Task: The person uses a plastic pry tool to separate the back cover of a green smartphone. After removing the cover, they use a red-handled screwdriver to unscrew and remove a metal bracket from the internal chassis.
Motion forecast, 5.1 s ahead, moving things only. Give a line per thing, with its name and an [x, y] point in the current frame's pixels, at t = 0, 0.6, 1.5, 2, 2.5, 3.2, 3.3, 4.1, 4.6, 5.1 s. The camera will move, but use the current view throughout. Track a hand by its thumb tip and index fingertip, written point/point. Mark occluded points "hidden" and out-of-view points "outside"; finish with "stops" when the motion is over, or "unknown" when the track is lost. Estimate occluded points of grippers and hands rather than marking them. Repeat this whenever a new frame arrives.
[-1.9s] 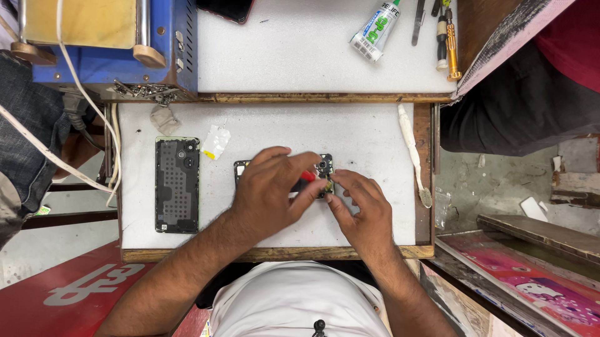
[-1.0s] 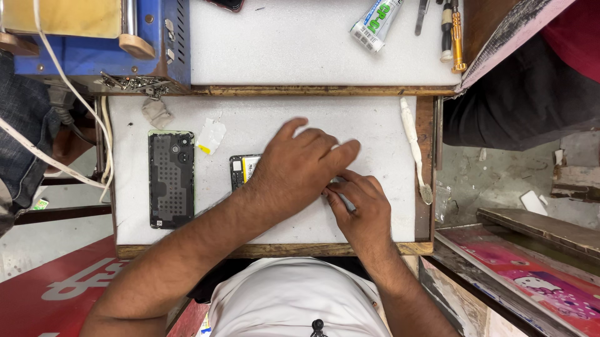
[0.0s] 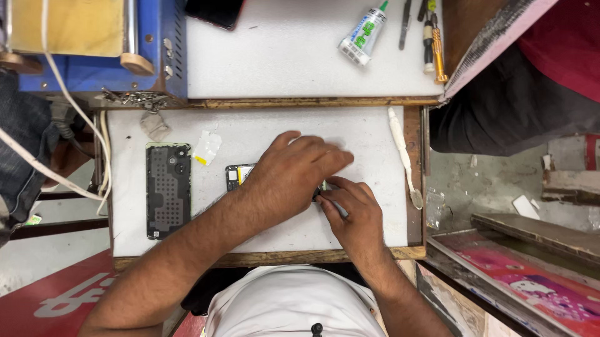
red-handled screwdriver: hidden hidden [297, 168] [302, 153] [297, 150] hidden hidden [303, 142] [288, 144] [293, 148]
left hand: [323, 175]/[340, 150] [329, 171]/[335, 151] [313, 176]/[303, 150] [315, 159]/[308, 135] [311, 157]/[300, 136] [317, 164]/[318, 144] [318, 171]/[334, 153] [295, 158]/[303, 132] [318, 177]/[317, 171] [317, 188]/[315, 178]
right hand: [320, 200]/[324, 192] [322, 200]/[325, 194] [329, 194]/[331, 188] [321, 199]/[323, 191] [321, 199]/[323, 192] [321, 198]/[323, 191] [321, 197]/[324, 190] [334, 176]/[335, 168] [336, 187]/[340, 179] [339, 189]/[343, 182]

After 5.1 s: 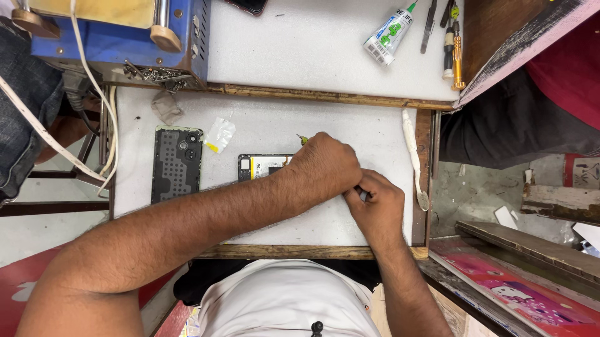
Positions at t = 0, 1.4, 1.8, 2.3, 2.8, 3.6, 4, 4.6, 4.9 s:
red-handled screwdriver: [304, 140] [283, 215] [281, 222] [180, 198] [185, 183] [317, 144] hidden hidden hidden
left hand: [323, 183]/[323, 172] [293, 217]/[291, 202] [288, 219]/[289, 206] [199, 181]/[186, 193] [198, 188]/[205, 173] [323, 154]/[324, 123] [329, 164]/[346, 142] [338, 155]/[326, 147] [347, 152]/[331, 137]
right hand: [344, 186]/[348, 180] [307, 207]/[302, 201] [304, 206]/[299, 202] [271, 136]/[276, 131] [292, 126]/[290, 117] [324, 208]/[340, 145] stops

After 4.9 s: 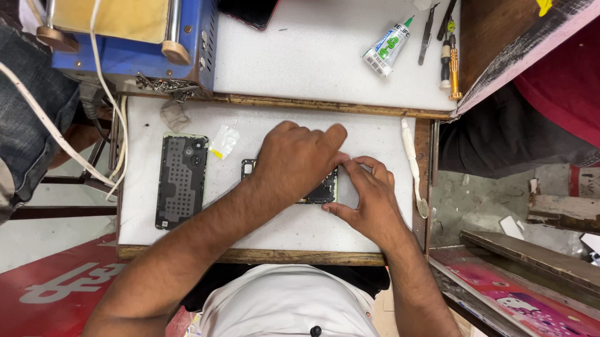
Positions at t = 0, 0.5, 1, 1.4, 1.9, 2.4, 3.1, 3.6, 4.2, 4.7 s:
red-handled screwdriver: hidden hidden hidden [312, 154] [279, 167] [202, 163] [227, 174] [202, 175] [297, 181] [304, 182]
left hand: [346, 162]/[331, 147] [336, 161]/[323, 151] [334, 163]/[324, 155] [323, 158]/[320, 137] [295, 169]/[280, 148] [219, 162]/[178, 132] [244, 172]/[210, 152] [224, 175]/[180, 155] [308, 188]/[300, 163] [314, 191]/[310, 162]
right hand: [324, 213]/[341, 158] [324, 213]/[342, 161] [325, 206]/[340, 159] [331, 192]/[337, 158] [324, 183]/[327, 175] [304, 160]/[305, 155] [291, 171]/[288, 163] [366, 180]/[363, 176] [382, 177]/[387, 191] [356, 187]/[350, 173]

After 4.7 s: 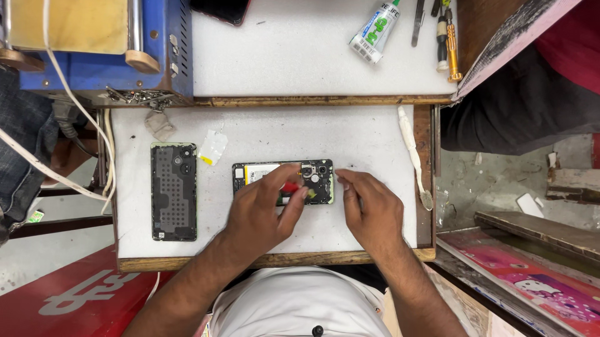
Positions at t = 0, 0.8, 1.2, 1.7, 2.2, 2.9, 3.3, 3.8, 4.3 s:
red-handled screwdriver: [290, 188] hidden hidden [222, 183] [216, 175] [231, 175] hidden hidden hidden
opened smartphone with exposed battery: [283, 183] [283, 183] [283, 183] [283, 183] [297, 195] [294, 197] [268, 222] stops
left hand: [303, 195]/[293, 167] [298, 216]/[304, 196] [298, 224]/[318, 213] [241, 179]/[214, 160] [235, 173]/[208, 152] [248, 172]/[225, 153] [271, 180]/[264, 161] [254, 188]/[261, 170] [252, 182]/[250, 164]
right hand: [349, 186]/[342, 171] [349, 194]/[342, 177] [352, 190]/[356, 166] [319, 224]/[321, 165] [337, 221]/[343, 166] [336, 220]/[343, 167] [353, 244]/[368, 171] [257, 260]/[246, 239] [259, 255]/[251, 233]

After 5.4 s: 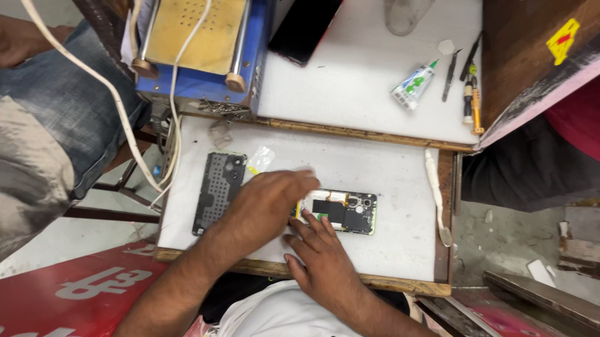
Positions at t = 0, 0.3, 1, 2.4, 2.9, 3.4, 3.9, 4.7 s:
red-handled screwdriver: hidden hidden [273, 187] [264, 185] [271, 182] [279, 180] [287, 178] [270, 179]
left hand: [295, 199]/[311, 182] [295, 203]/[310, 184] [289, 188]/[271, 171] [278, 186]/[263, 167] [295, 201]/[310, 178] [285, 187]/[305, 167] [291, 185]/[287, 162] [292, 186]/[286, 164]
right hand: [288, 258]/[285, 239] [289, 259]/[287, 237] [316, 209]/[320, 188] [290, 261]/[282, 249] [288, 258]/[281, 243] [286, 257]/[278, 241] [284, 259]/[277, 242] [281, 260]/[276, 242]

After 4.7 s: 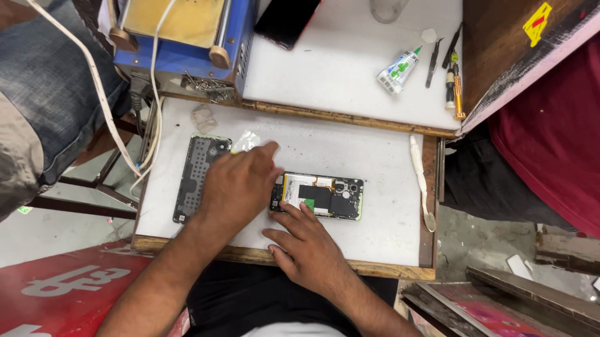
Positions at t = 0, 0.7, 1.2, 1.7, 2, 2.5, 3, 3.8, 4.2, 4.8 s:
red-handled screwdriver: [257, 165] [242, 166] [235, 159] [236, 173] [250, 180] hidden hidden [263, 175] [259, 174] [254, 172]
left hand: [280, 172]/[273, 148] [259, 166]/[236, 146] [251, 157]/[226, 139] [253, 173]/[226, 152] [266, 180]/[244, 158] [279, 181]/[266, 156] [283, 183]/[272, 162] [270, 180]/[269, 156] [273, 183]/[283, 161] [271, 187]/[275, 168]
right hand: [271, 248]/[265, 231] [295, 183]/[297, 171] [301, 167]/[301, 163] [319, 167]/[311, 155] [296, 230]/[285, 217] [295, 233]/[285, 220] [295, 234]/[285, 223] [557, 153]/[501, 179] [565, 181]/[511, 235] outside

